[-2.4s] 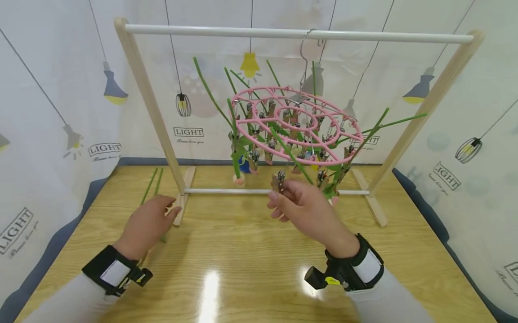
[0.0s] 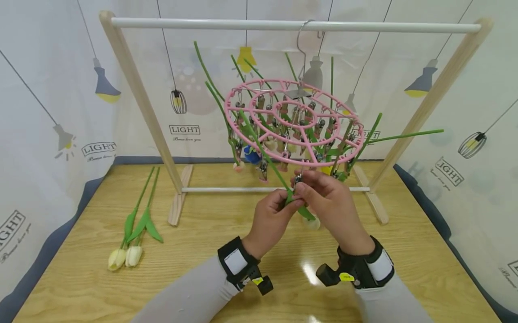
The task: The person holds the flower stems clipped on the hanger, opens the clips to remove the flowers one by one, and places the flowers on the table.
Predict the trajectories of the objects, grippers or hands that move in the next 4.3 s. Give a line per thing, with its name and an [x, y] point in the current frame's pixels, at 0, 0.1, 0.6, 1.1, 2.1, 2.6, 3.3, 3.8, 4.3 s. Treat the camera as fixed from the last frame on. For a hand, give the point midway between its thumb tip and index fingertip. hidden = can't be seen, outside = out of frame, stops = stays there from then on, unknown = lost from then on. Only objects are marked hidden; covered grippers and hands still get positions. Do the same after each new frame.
white tulip: [290, 193] [291, 193] [289, 192] [289, 193] [280, 195] [270, 197] [193, 183] [155, 181] [160, 209]
left hand: [299, 201] [300, 200] [300, 200] [299, 201] [290, 200] [280, 200] [206, 185] [168, 183] [165, 197]

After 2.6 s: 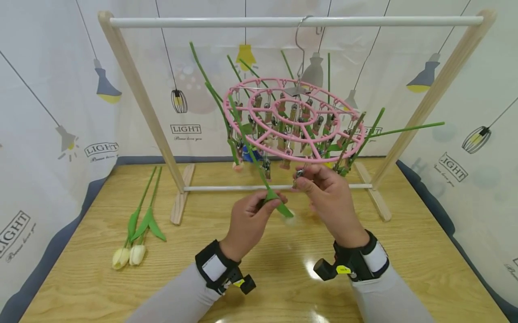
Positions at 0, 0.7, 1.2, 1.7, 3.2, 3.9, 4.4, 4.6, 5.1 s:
white tulip: [270, 195] [193, 181] [155, 180] [162, 208] [164, 220] [167, 216] stops
pink rose: [340, 162] [340, 162] [340, 162] [340, 162] [340, 162] [340, 162] [340, 162] [340, 162] [305, 205]
left hand: [281, 198] [207, 184] [169, 182] [167, 196] [172, 210] [174, 202] [232, 199] [264, 198] [301, 196]
right hand: [298, 177] [296, 178] [295, 179] [294, 179] [281, 183] [261, 189] [280, 202] [301, 189] [313, 178]

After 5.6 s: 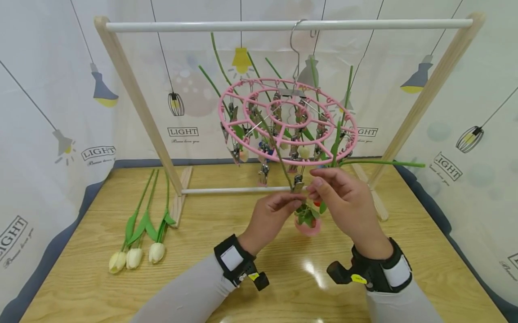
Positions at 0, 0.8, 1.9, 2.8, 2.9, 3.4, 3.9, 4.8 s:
pink rose: [302, 207] [298, 213] [296, 214] [290, 218] [290, 218] [284, 215] [270, 213] [198, 194]
left hand: [300, 199] [296, 203] [298, 206] [291, 209] [291, 208] [286, 208] [270, 205] [201, 181]
right hand: [312, 177] [293, 183] [295, 186] [297, 184] [296, 183] stops

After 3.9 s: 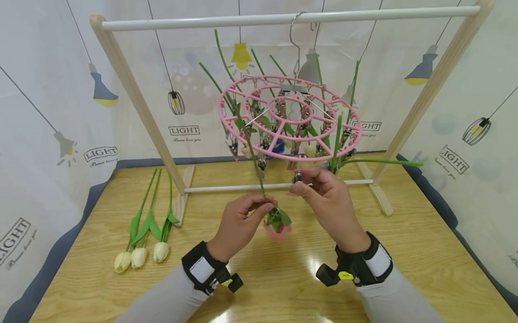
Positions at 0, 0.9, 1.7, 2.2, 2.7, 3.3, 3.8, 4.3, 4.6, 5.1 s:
pink rose: [273, 213] [199, 194] [179, 224] [178, 231] [178, 234] [175, 236] stops
orange-red tulip: [334, 164] [334, 164] [334, 164] [334, 164] [334, 164] [334, 164] [334, 164] [334, 164] [291, 196] [285, 199]
left hand: [273, 204] [203, 180] [187, 201] [188, 210] [187, 216] [185, 211] [219, 201] [280, 199] [296, 193] [294, 197]
right hand: [296, 179] [296, 179] [293, 180] [292, 180] [289, 183] [276, 182] [265, 192] [297, 196] [308, 189] [307, 186]

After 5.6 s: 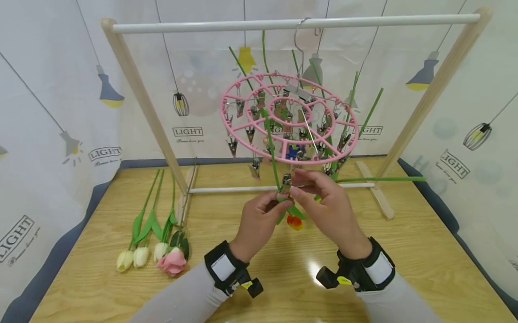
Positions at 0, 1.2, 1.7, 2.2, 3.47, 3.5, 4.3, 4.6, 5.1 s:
orange-red tulip: [284, 200] [274, 200] [276, 200] [266, 202] [224, 176] [221, 174] [204, 197] [201, 204] [198, 210]
left hand: [290, 199] [283, 200] [284, 201] [276, 206] [234, 177] [232, 176] [210, 193] [205, 202] [203, 208]

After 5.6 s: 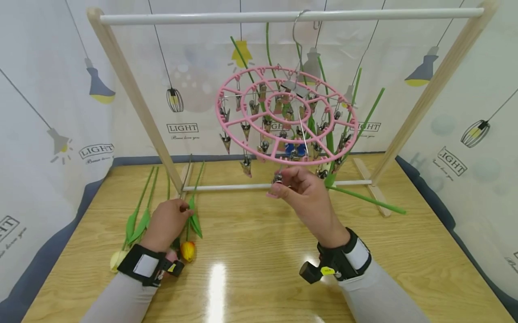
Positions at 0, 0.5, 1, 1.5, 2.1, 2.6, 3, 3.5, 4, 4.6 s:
light blue tulip: [332, 188] [332, 188] [332, 188] [332, 188] [321, 187] [313, 189] [307, 190] [291, 192] [279, 193] [277, 195]
left hand: [197, 209] [206, 198] [254, 197] [301, 188] [314, 190] [308, 190] [302, 192] [294, 194] [291, 197] [292, 199]
right hand: [276, 182] [268, 191] [295, 211] [327, 178] [330, 172] [324, 173] [310, 173] [297, 176] [292, 177] [295, 180]

